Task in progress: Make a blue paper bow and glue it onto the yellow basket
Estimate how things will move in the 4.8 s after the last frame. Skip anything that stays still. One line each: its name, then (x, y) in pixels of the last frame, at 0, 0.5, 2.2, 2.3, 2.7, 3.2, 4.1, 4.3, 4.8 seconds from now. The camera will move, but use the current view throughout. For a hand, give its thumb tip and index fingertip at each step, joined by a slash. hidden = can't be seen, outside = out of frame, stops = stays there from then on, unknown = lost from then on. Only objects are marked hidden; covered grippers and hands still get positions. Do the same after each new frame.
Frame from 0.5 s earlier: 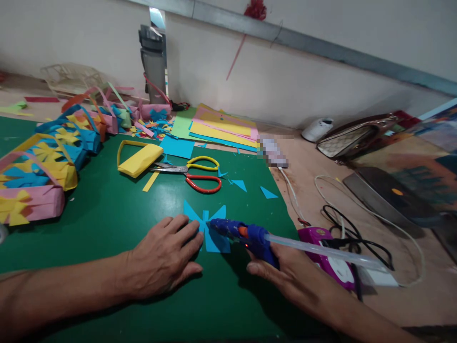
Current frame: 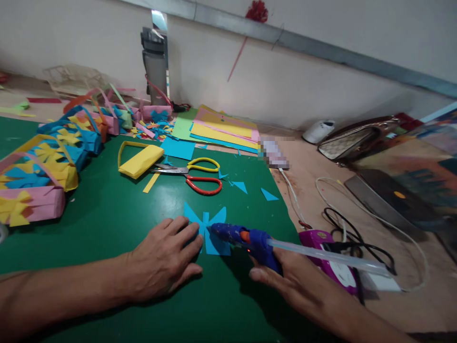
blue hot glue gun: (247, 239) (243, 234) (260, 236) (268, 218) (302, 140) (247, 164) (248, 169) stops
right hand: (247, 262)/(247, 260) (248, 261)/(250, 264) (254, 262)/(256, 266) unknown

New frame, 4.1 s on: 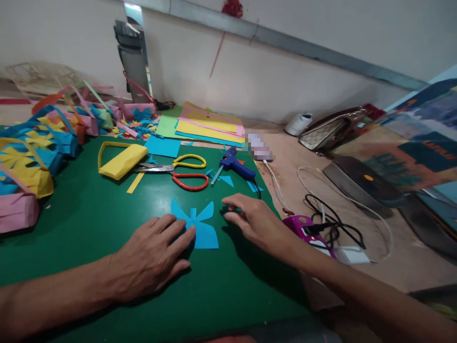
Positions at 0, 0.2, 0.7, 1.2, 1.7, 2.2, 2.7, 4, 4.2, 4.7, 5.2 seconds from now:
left hand: (188, 259)/(195, 233) (188, 260)/(194, 237) (187, 261)/(192, 239) (199, 268)/(201, 232) (215, 257)/(206, 226) (213, 255)/(205, 226) (212, 256)/(206, 226) (195, 263)/(189, 241) stops
right hand: (226, 212)/(219, 206) (215, 206)/(209, 201) (213, 209)/(212, 207) (217, 220)/(218, 217) (220, 223)/(207, 218) (216, 217)/(207, 213) (211, 217)/(207, 216) (204, 216)/(202, 220) stops

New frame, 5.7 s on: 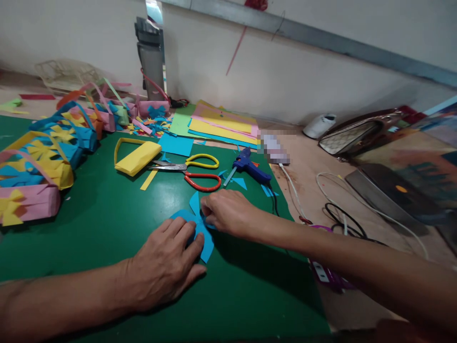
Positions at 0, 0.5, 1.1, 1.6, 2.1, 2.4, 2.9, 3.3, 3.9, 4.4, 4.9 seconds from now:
left hand: (205, 264)/(202, 240) (204, 264)/(200, 242) (204, 263)/(200, 241) (203, 262)/(200, 242) (198, 244)/(197, 242) (193, 240)/(195, 244) (192, 243)/(194, 245) (193, 246)/(195, 247) (199, 252)/(200, 239) (200, 256)/(205, 232) (201, 257)/(205, 232)
right hand: (214, 218)/(210, 220) (210, 219)/(211, 227) (210, 220)/(209, 227) (215, 220)/(210, 228) (224, 218)/(211, 223) (219, 240)/(217, 238) (216, 236)/(210, 243) (214, 227)/(213, 236) (212, 226)/(215, 238) stops

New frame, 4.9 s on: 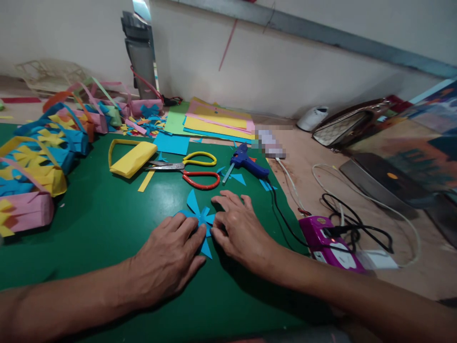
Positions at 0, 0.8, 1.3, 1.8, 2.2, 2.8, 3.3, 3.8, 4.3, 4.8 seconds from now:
right hand: (215, 224)/(219, 236) (214, 222)/(218, 233) (214, 222)/(217, 232) (220, 223)/(205, 224) (217, 223)/(203, 224) (212, 223)/(203, 224) (216, 225)/(202, 225) (220, 227)/(202, 226) (226, 227)/(204, 225) (227, 226)/(206, 222)

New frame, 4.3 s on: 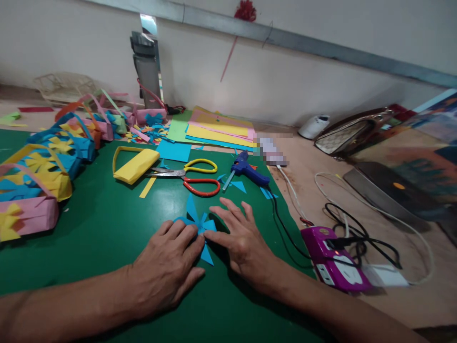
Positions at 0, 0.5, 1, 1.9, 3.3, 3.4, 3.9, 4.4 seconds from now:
blue paper bow: (200, 229) (200, 229) (202, 229) (198, 228) (198, 219) (197, 217) (200, 223) (201, 229)
left hand: (202, 266)/(205, 242) (202, 267)/(206, 241) (202, 267)/(205, 241) (198, 269)/(211, 258) (186, 229)/(188, 231) (189, 235)/(190, 232) (195, 240)/(190, 249) (196, 242)/(198, 249)
right hand: (225, 235)/(203, 233) (226, 235)/(205, 230) (226, 233)/(207, 230) (214, 231)/(213, 233) (206, 251)/(204, 243) (209, 245)/(208, 239) (213, 245)/(213, 245) (207, 241)/(207, 252)

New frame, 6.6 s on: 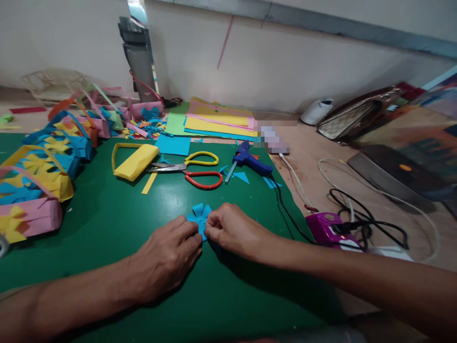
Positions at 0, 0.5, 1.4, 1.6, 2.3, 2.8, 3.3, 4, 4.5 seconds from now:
left hand: (201, 247)/(199, 252) (201, 246)/(203, 248) (197, 236)/(205, 235) (197, 237)/(203, 237) (194, 237)/(202, 239) (195, 237)/(205, 238) (196, 237)/(204, 238) (198, 235)/(201, 238) (198, 233)/(201, 236)

